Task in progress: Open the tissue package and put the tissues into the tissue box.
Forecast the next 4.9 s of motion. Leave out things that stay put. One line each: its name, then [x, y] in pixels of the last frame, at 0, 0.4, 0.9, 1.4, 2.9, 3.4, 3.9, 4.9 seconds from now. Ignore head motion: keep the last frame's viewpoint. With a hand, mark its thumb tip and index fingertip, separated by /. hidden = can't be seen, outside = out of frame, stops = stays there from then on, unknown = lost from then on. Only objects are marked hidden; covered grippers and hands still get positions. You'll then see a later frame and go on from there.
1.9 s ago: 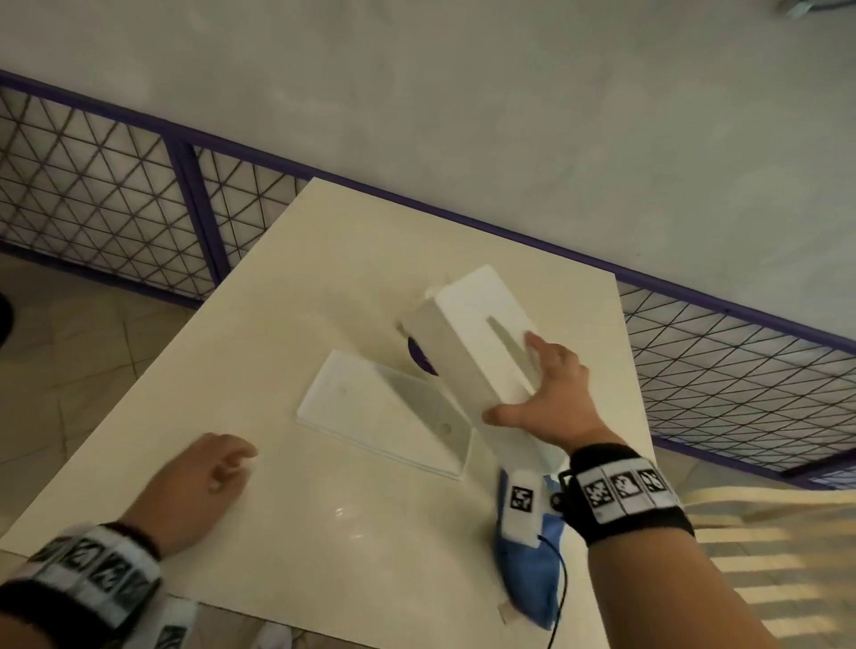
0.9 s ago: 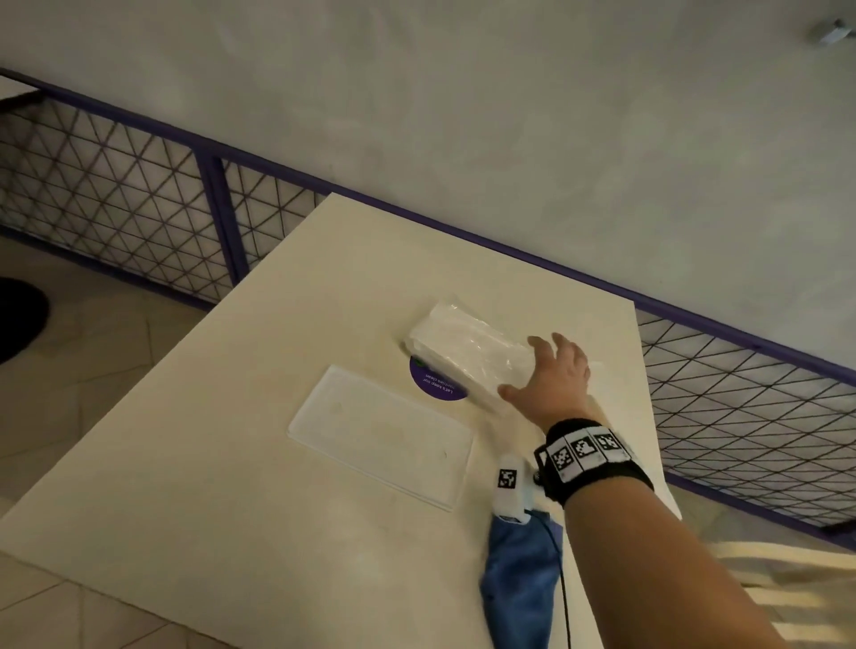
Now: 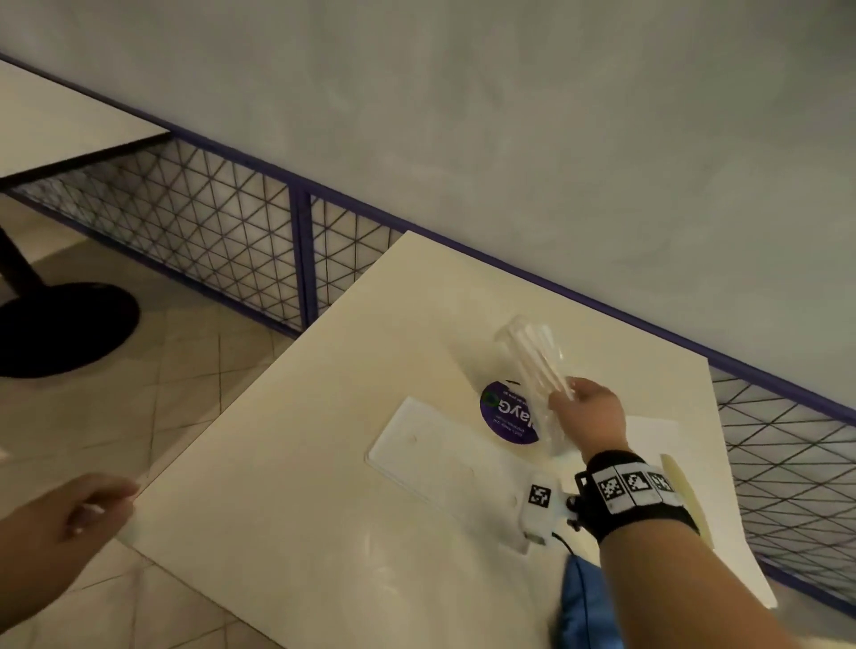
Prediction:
clear plastic tissue bag: [435, 418] [369, 429] [327, 523] [337, 526] [319, 518] [317, 522] [317, 521] [323, 514]

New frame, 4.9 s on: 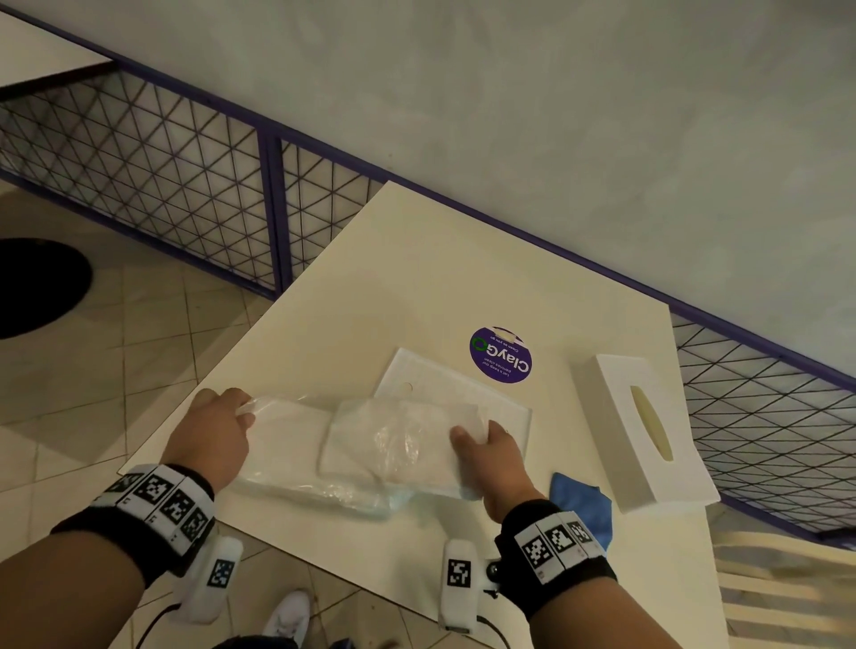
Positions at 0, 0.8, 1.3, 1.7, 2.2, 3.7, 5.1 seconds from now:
clear plastic tissue bag: [328, 452] [243, 414] [243, 414] [243, 414] [243, 414] [317, 449] [299, 450]
stack of white tissues: [404, 446] [525, 393] [496, 362] [485, 385] [477, 402] [486, 394] [486, 394]
left hand: [240, 414]/[242, 404] [457, 329]/[468, 354] [433, 356]/[436, 338] [416, 383]/[430, 366] [425, 373]/[415, 353] [288, 545]/[315, 400] [307, 508]/[301, 399]
right hand: [458, 426]/[464, 427] [582, 387]/[585, 371] [531, 393]/[537, 377] [514, 428]/[521, 406] [516, 419]/[534, 406] [405, 438]/[392, 408] [406, 423]/[411, 424]

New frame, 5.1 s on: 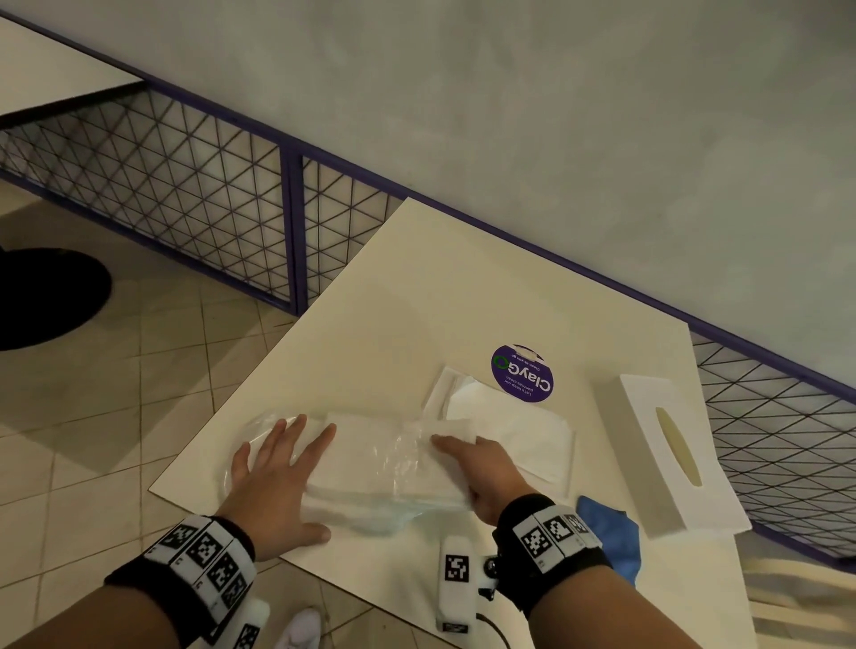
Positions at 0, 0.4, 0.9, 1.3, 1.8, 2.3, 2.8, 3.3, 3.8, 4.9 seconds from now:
clear plastic tissue bag: [330, 471] [341, 463] [373, 439] [373, 439] [373, 439] [373, 439] [378, 450] [335, 467] [319, 468] [313, 468]
stack of white tissues: [408, 462] [490, 467] [600, 479] [571, 500] [573, 412] [554, 412] [520, 409] stops
stack of white tissues: hidden hidden [352, 465] [352, 465] [352, 465] [352, 465] [352, 465] [352, 465] [323, 467] [330, 465]
left hand: [336, 530]/[330, 419] [373, 497]/[337, 434] [495, 455]/[492, 419] [451, 481]/[476, 452] [482, 387]/[472, 360] [467, 387]/[461, 358] [342, 474]/[320, 448] [328, 508]/[316, 451] [330, 503]/[314, 444] [335, 490]/[305, 428]
right hand: [434, 444]/[438, 445] [534, 451]/[532, 430] [603, 483]/[605, 464] [574, 542]/[574, 517] [588, 423]/[600, 413] [575, 432]/[588, 417] [435, 446]/[419, 434] [364, 472]/[385, 447] [359, 470]/[382, 447] [366, 464]/[386, 447]

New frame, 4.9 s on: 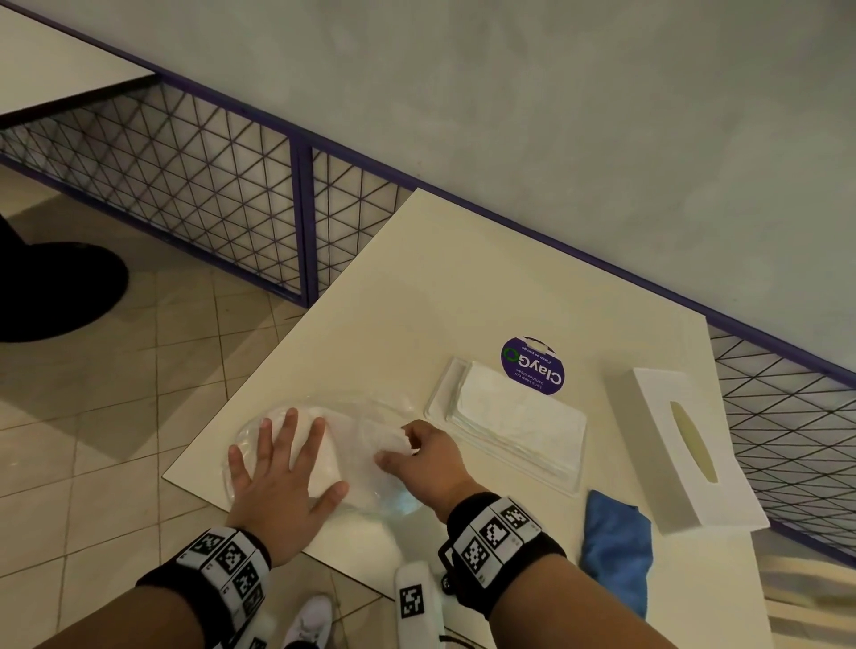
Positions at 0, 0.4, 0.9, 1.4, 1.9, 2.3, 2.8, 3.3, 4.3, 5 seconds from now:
white tissue box cover: [689, 448] [689, 448] [689, 448] [689, 448] [689, 448] [689, 448] [689, 448] [689, 448] [687, 431] [613, 353]
clear plastic tissue bag: [321, 458] [316, 450] [324, 432] [300, 418] stops
stack of white tissues: [337, 455] [384, 439] [553, 460] [631, 480] [620, 474] [577, 492] [575, 499] [575, 478] [572, 404] [563, 389]
left hand: [343, 480]/[314, 418] [344, 475]/[314, 414] [382, 400]/[371, 391] [452, 367]/[513, 423] [460, 418]/[494, 468] [428, 388]/[491, 439] [477, 492]/[478, 452] [489, 447]/[475, 413] [517, 475]/[543, 426] [473, 407]/[497, 389]
right hand: [374, 455]/[394, 438] [429, 409]/[429, 409] [594, 419]/[569, 413] [650, 441]/[620, 435] [621, 441]/[567, 422] [589, 480]/[573, 469] [572, 523]/[586, 502] [582, 490]/[607, 462] [667, 462]/[690, 425] [614, 413]/[620, 356]

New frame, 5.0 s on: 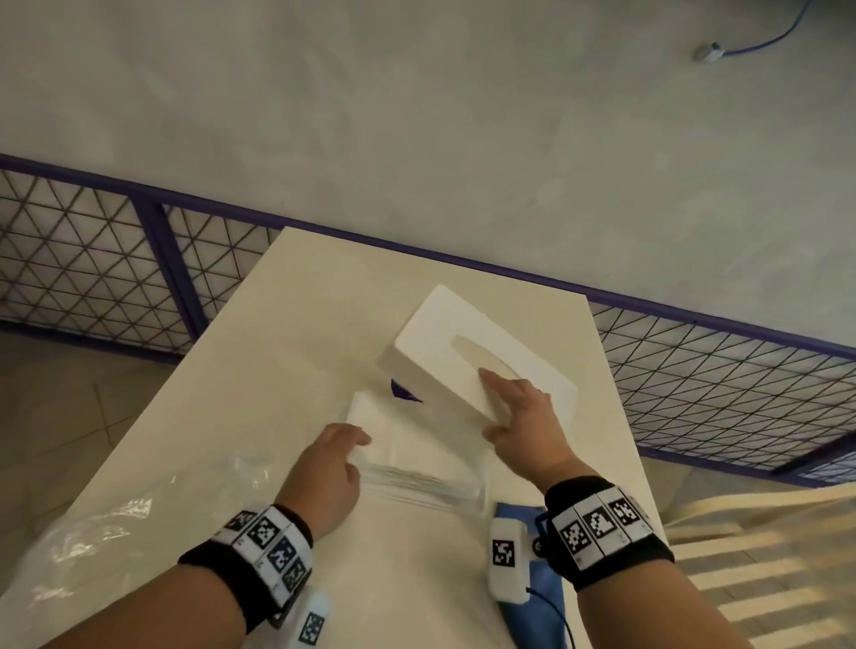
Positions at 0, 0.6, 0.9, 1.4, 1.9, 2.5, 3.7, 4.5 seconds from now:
white tissue box cover: [479, 364] [409, 437] [412, 440] [408, 441] [417, 442] [415, 435] stops
left hand: [346, 458]/[371, 430] [302, 467]/[337, 423] [308, 464]/[332, 425] [312, 449]/[331, 425] [359, 440]/[357, 410] [366, 441]/[361, 413] stops
right hand: [489, 425]/[484, 366] [435, 480]/[410, 431] [438, 480]/[409, 433] [422, 469]/[418, 425] [472, 458]/[484, 424] [462, 429]/[462, 424] [415, 427]/[417, 430] [419, 424]/[408, 427]

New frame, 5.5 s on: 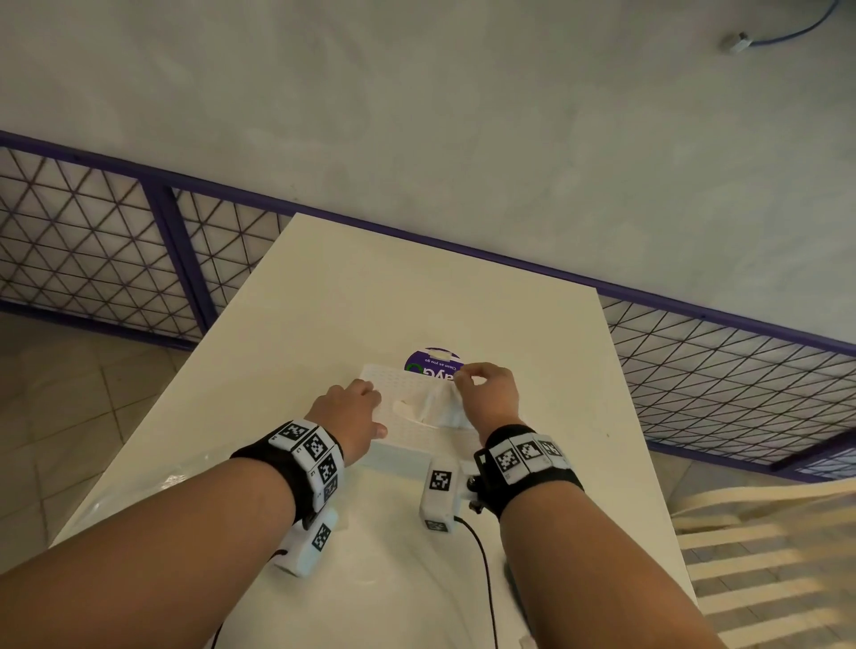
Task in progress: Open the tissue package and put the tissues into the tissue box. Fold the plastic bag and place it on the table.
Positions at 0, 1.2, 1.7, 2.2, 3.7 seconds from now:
clear plastic tissue bag: [147, 492] [306, 498] [238, 591] [223, 587] [304, 494]
left hand: [382, 423]/[377, 393] [336, 388]/[340, 360] [205, 537]/[203, 532] [297, 506]/[249, 421] [291, 363]/[262, 360]
right hand: [457, 373]/[454, 378] [441, 446]/[433, 422] [358, 474]/[358, 412] [330, 476]/[327, 423] [372, 459]/[385, 418]

